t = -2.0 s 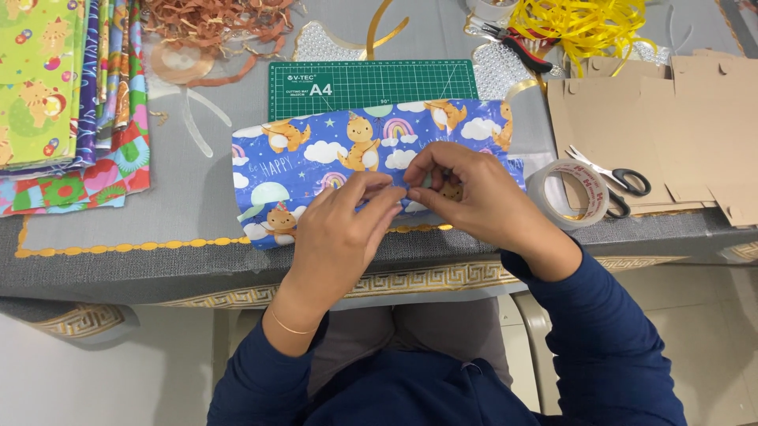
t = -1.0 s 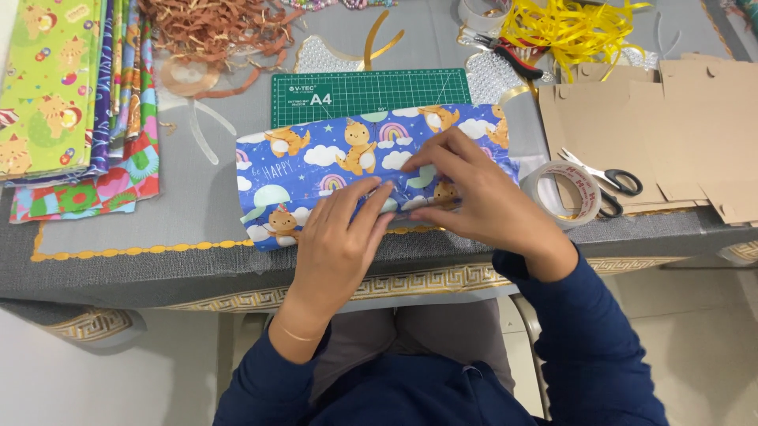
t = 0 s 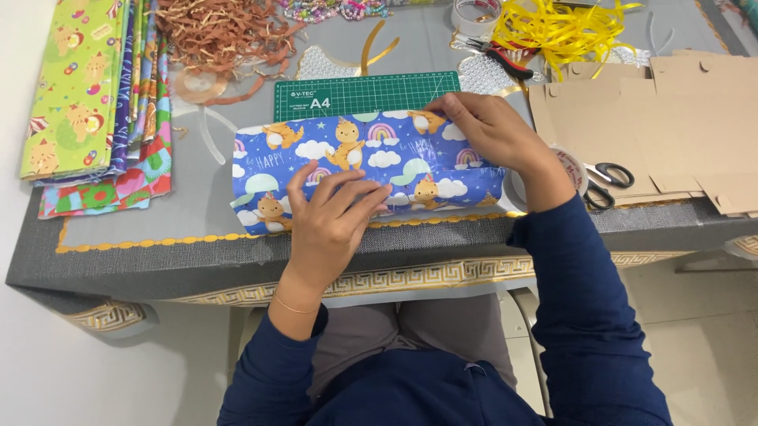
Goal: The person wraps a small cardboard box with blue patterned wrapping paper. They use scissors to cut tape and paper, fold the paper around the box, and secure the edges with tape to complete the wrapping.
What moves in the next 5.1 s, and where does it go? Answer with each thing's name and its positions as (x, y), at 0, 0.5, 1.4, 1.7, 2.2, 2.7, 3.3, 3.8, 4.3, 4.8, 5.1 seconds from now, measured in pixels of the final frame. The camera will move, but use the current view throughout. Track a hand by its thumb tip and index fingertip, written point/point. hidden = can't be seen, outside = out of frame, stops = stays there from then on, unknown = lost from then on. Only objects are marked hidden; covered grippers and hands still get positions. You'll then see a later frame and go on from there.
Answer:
box wrapped in blue patterned paper: (367, 169) (368, 173) (391, 150) (394, 148) (392, 145) (389, 154) (387, 158) (394, 156) (392, 155) stops
left hand: (384, 202)/(387, 194) (311, 189)/(333, 182) (357, 218)/(335, 180) (356, 209)/(344, 174) (392, 252)/(395, 205) (391, 263)/(402, 263) (378, 265)/(370, 218) (380, 232)/(384, 202) (375, 219)/(382, 204) (360, 209)/(376, 200) (377, 222)/(386, 196)
right hand: (446, 93)/(425, 111) (424, 149)/(418, 190) (401, 239)/(409, 230) (414, 224)/(420, 223) (420, 205)/(412, 199) (425, 201)/(406, 196) (435, 210)/(412, 202) (407, 256)/(401, 247) (419, 271)/(393, 264) (417, 289)/(387, 285) (450, 290)/(459, 268)

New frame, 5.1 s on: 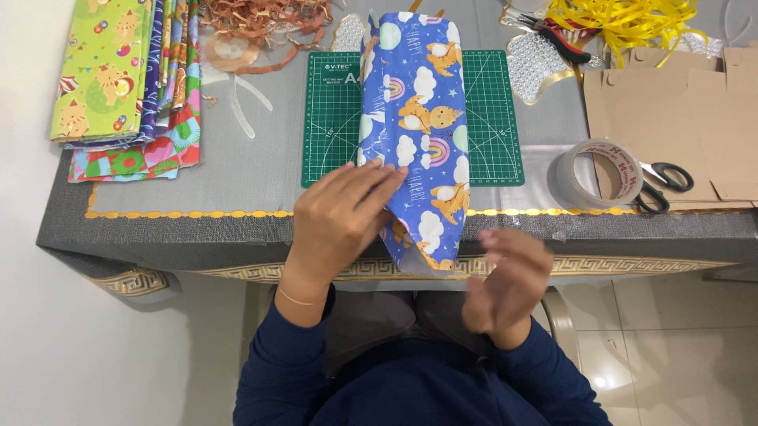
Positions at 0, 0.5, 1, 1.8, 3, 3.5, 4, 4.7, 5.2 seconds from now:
left hand: (396, 200)/(409, 173) (421, 221)/(440, 220) (421, 192)/(437, 170) (408, 206)/(424, 215) (410, 204)/(420, 162) (405, 191)/(416, 191) (420, 221)/(341, 173) (401, 194)/(418, 178) (398, 195)/(410, 157)
right hand: (468, 276)/(479, 254) (434, 234)/(450, 227) (408, 267)/(442, 231) (417, 249)/(421, 238) (415, 246)/(418, 247) (408, 248)/(392, 226) (449, 206)/(474, 168) (437, 223)/(471, 154) (429, 251)/(427, 255)

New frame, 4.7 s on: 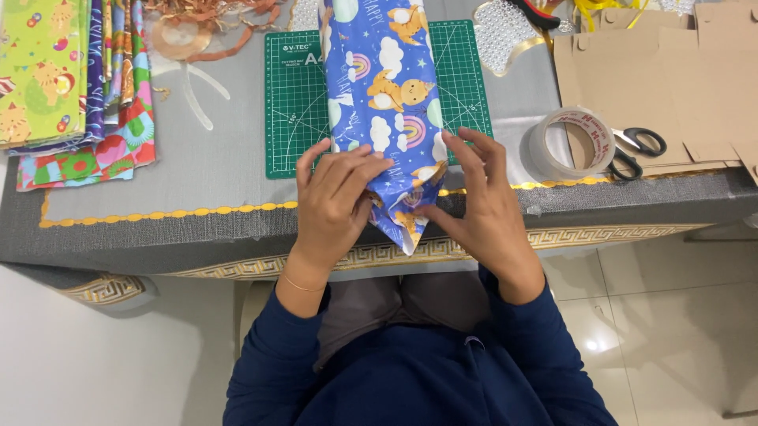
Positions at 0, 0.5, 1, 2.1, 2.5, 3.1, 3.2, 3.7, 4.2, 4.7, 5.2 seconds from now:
left hand: (377, 179)/(392, 162) (375, 180)/(382, 140) (371, 171)/(381, 135) (378, 188)/(372, 199) (381, 187)/(378, 189) (375, 189)/(381, 186) (377, 188)/(384, 185) (375, 184)/(386, 185) (385, 225)/(385, 202) (383, 223)/(388, 200) (382, 227)/(391, 195)
right hand: (417, 207)/(445, 132) (408, 237)/(407, 242) (382, 206)/(382, 209) (386, 210)/(390, 205) (416, 217)/(392, 200) (403, 246)/(408, 247) (403, 245)/(409, 243) (393, 260)/(400, 260) (389, 234)/(385, 221) (387, 236)/(393, 229) (451, 241)/(451, 231)

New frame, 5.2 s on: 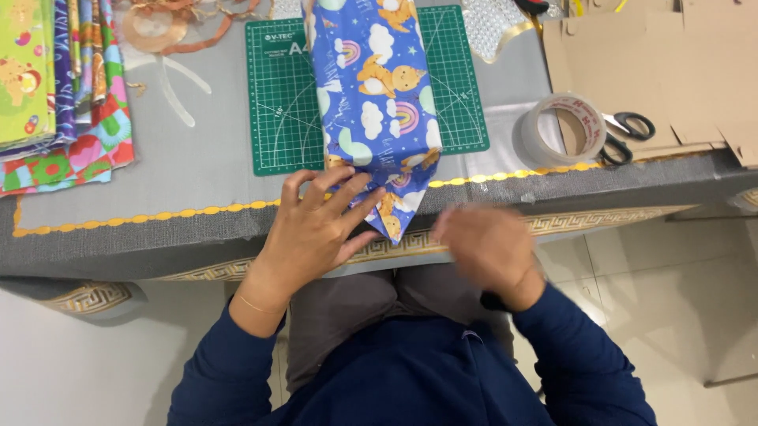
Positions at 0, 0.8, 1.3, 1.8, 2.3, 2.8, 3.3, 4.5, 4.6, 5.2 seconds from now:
roll of clear tape: (561, 131) (490, 232) (471, 258) (473, 261) (516, 239) (578, 185) (536, 127) (532, 131) (531, 125) (525, 138)
black-handled scissors: (616, 130) (616, 130) (616, 130) (616, 130) (616, 130) (616, 130) (603, 123) (585, 130) (609, 121) (607, 154)
left hand: (372, 229)/(380, 196) (446, 237)/(440, 183) (451, 266)/(472, 220) (454, 264)/(474, 219) (515, 268)/(508, 192) (559, 131)/(553, 137) (528, 153)/(527, 100) (518, 162)/(534, 100) (522, 162)/(538, 86) (520, 153)/(542, 72)
right hand: (443, 242)/(441, 231) (522, 253)/(516, 249) (482, 259)/(470, 240) (482, 248)/(481, 247) (539, 224)/(534, 224) (620, 148)/(732, 113) (609, 139)/(621, 123) (586, 155)/(576, 113) (600, 152)/(602, 100) (485, 166)/(520, 79)

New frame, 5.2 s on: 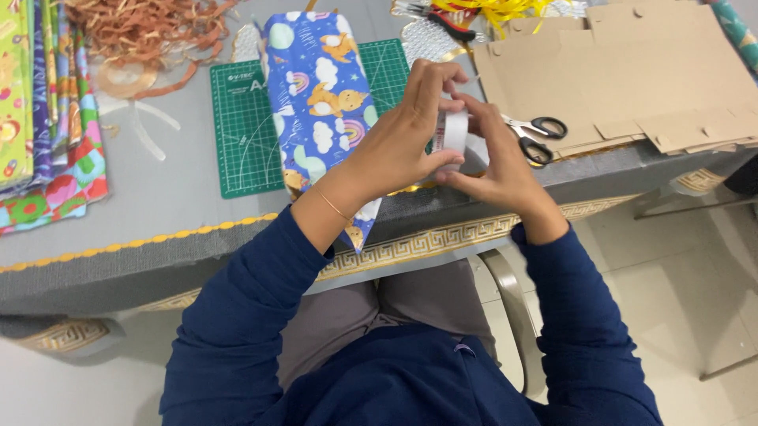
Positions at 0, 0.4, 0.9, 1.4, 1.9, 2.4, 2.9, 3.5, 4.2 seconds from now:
box wrapped in blue patterned paper: (321, 111) (321, 118) (327, 121) (319, 114) (323, 114) (323, 114) (323, 114) (322, 114) (328, 96)
roll of clear tape: (452, 138) (497, 140) (508, 151) stops
left hand: (464, 157)/(465, 87) (353, 197)/(312, 115) (345, 194)/(302, 135) (349, 197)/(306, 134) (348, 186)/(309, 131) (350, 186)/(306, 127) (351, 185)/(273, 119) (350, 188)/(286, 120) (324, 180)/(271, 121)
right hand: (436, 171)/(454, 95) (470, 169)/(497, 97) (361, 226)/(369, 234) (350, 178)/(352, 183) (340, 91)/(322, 83) (319, 92)/(317, 102) (358, 169)/(361, 170) (349, 168)/(354, 157) (372, 130)/(383, 74)

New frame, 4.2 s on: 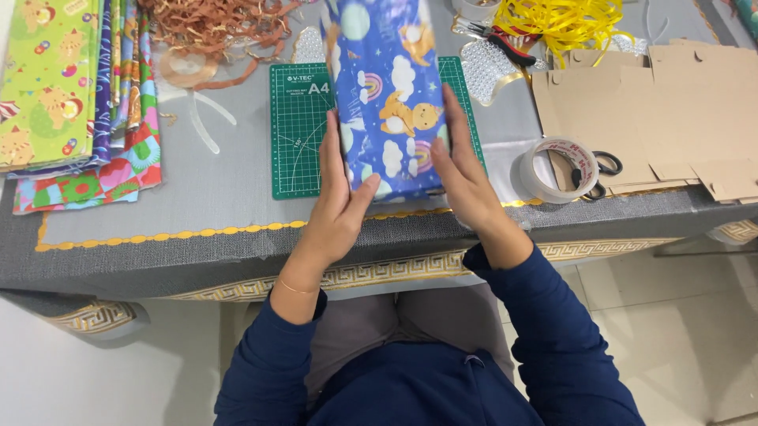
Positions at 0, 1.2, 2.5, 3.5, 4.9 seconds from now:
box wrapped in blue patterned paper: (387, 97) (415, 145) (414, 142) (399, 161) (403, 129)
left hand: (375, 178)/(331, 115) (400, 158)/(388, 142) (405, 114)/(391, 96) (370, 139)/(412, 123) (400, 130)/(338, 71)
right hand: (433, 134)/(446, 81) (441, 161)/(455, 166) (417, 118)/(422, 68) (412, 166)/(403, 160) (438, 178)/(467, 139)

